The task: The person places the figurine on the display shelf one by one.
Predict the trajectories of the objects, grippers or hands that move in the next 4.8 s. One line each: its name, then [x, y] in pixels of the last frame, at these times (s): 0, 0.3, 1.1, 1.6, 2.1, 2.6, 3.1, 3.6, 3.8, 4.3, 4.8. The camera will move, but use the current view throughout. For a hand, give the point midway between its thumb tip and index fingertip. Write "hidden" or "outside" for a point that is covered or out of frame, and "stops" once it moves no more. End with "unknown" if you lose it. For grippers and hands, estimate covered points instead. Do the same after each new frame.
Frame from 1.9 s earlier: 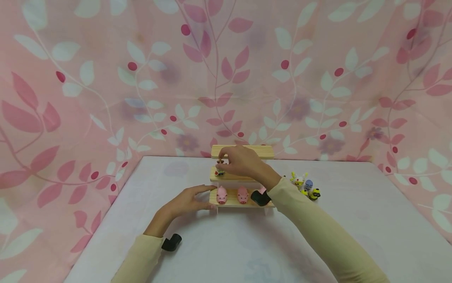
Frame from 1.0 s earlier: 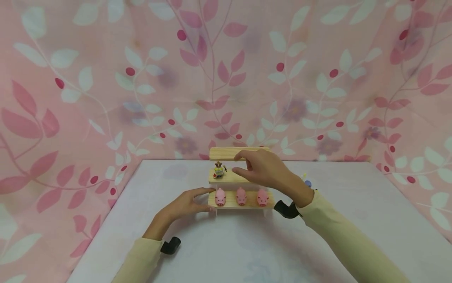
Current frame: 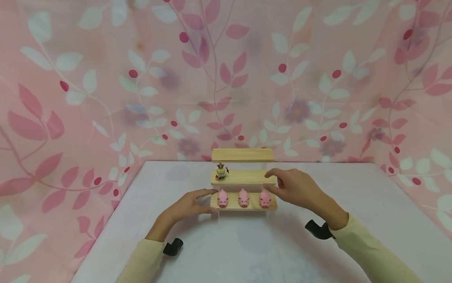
yellow minion figurine with blue cape: hidden hidden [301, 199] [301, 199] [303, 198] [303, 198] [303, 198] [303, 190] [301, 187] [291, 181] [273, 174]
right hand: [265, 185] [273, 189] [291, 193] [299, 196] [302, 199] [302, 200] [303, 199] [304, 193] [302, 190] [292, 184] [274, 176]

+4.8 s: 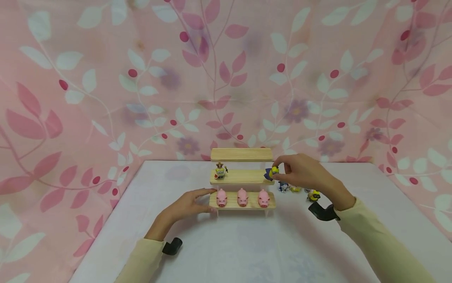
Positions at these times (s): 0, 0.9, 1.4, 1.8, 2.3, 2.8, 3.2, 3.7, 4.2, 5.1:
yellow minion figurine with blue cape: [272, 173] [249, 167] [241, 167] stops
right hand: [273, 175] [248, 168] [240, 168] [238, 170] [238, 169] [249, 169] [260, 174] [269, 183] [278, 189] [301, 193]

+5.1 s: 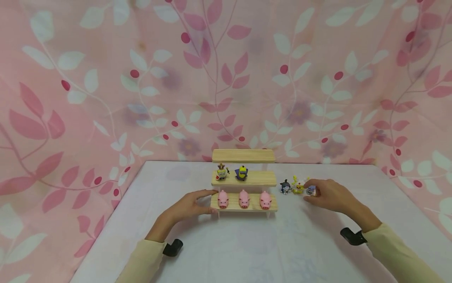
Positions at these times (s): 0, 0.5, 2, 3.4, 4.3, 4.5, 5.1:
yellow minion figurine with black mask: hidden [316, 198] [311, 186] [275, 169] [264, 171] stops
right hand: [304, 196] [313, 197] [310, 190] [274, 171] [262, 172] stops

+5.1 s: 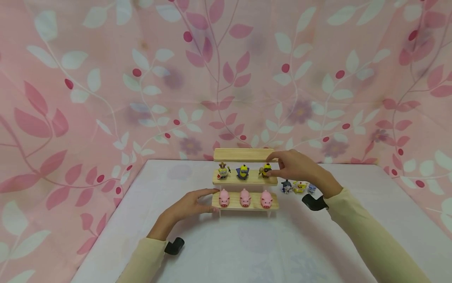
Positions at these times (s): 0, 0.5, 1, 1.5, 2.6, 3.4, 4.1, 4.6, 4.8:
black and white Kuromi figurine: [287, 186] [287, 186] [287, 186] [287, 186] [286, 185] [289, 179] [290, 168] [272, 153] [261, 148]
right hand: [266, 170] [279, 172] [284, 179] [286, 182] [286, 187] [288, 182] [289, 169] [273, 155] [261, 149]

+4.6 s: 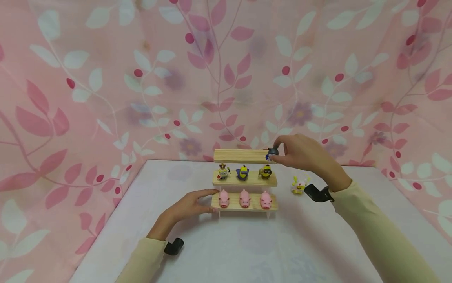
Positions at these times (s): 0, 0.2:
black and white Kuromi figurine: [273, 154] [262, 149]
right hand: [273, 156] [261, 150]

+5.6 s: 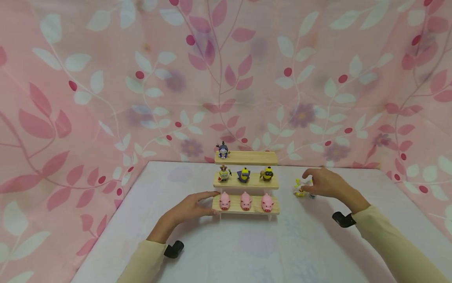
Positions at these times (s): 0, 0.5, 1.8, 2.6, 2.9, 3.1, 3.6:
white and yellow long-eared figurine: [301, 189] [301, 189] [305, 179] [293, 161] [283, 152] [276, 148] [259, 143]
right hand: [302, 185] [302, 190] [305, 182] [293, 165] [283, 157] [277, 152] [261, 146]

